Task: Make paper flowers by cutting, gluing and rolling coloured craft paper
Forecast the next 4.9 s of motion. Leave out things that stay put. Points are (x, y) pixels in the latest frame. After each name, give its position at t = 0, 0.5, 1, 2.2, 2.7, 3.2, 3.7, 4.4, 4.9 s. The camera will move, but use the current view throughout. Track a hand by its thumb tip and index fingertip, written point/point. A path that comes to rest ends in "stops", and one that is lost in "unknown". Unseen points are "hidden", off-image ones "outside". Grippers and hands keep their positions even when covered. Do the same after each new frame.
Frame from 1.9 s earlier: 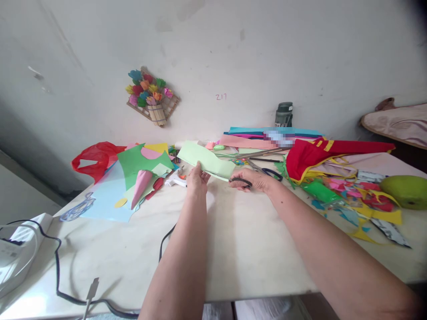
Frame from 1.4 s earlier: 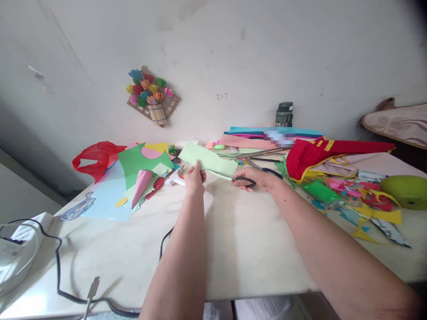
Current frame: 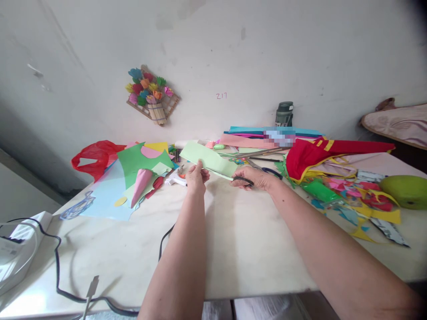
right hand: (232, 185)/(241, 185) (230, 185)/(231, 180) (229, 185)/(233, 182) (230, 183)/(235, 184) (230, 184)/(234, 184) (231, 184)/(233, 185) (232, 186)/(232, 187) (226, 189)/(226, 184) (224, 189)/(227, 186)

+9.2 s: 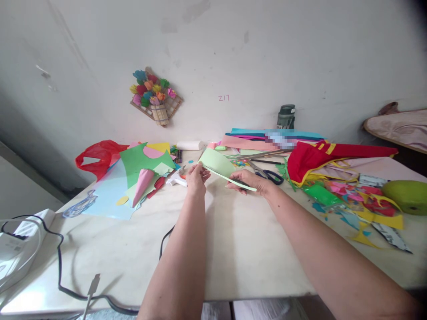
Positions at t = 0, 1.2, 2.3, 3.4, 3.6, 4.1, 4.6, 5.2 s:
thin light green paper strip: (229, 180) (230, 181) (233, 181) (234, 182) stops
left hand: (202, 162)/(200, 167) (203, 163)/(201, 167) (204, 163)/(203, 166) (210, 166)/(208, 168) stops

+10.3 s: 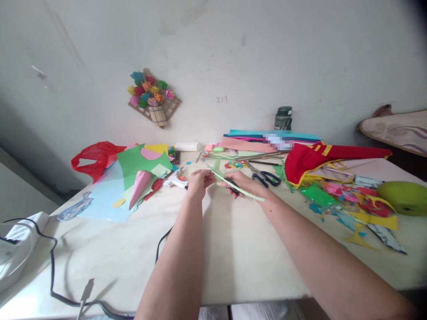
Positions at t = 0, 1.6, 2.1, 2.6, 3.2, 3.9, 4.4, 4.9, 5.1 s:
thin light green paper strip: (235, 188) (226, 189) (222, 196) (214, 191) (207, 192) (207, 191) (204, 192) (202, 189) (201, 184)
black-handled scissors: (228, 182) (236, 181) (242, 182) stops
left hand: (210, 171)/(209, 172) (202, 166)/(200, 168) (203, 165)/(201, 167) (197, 162)/(195, 165) (198, 160)/(195, 162) (194, 162)/(193, 164) (201, 160)/(202, 165) (208, 162)/(208, 164) (206, 159)/(205, 161)
right hand: (219, 184)/(226, 186) (234, 187)/(239, 183) (224, 187)/(221, 182) (210, 187)/(218, 193) (204, 200)/(210, 201) (206, 199)/(210, 199) (220, 181)/(220, 183) (234, 177)/(236, 179) (238, 175)/(237, 176)

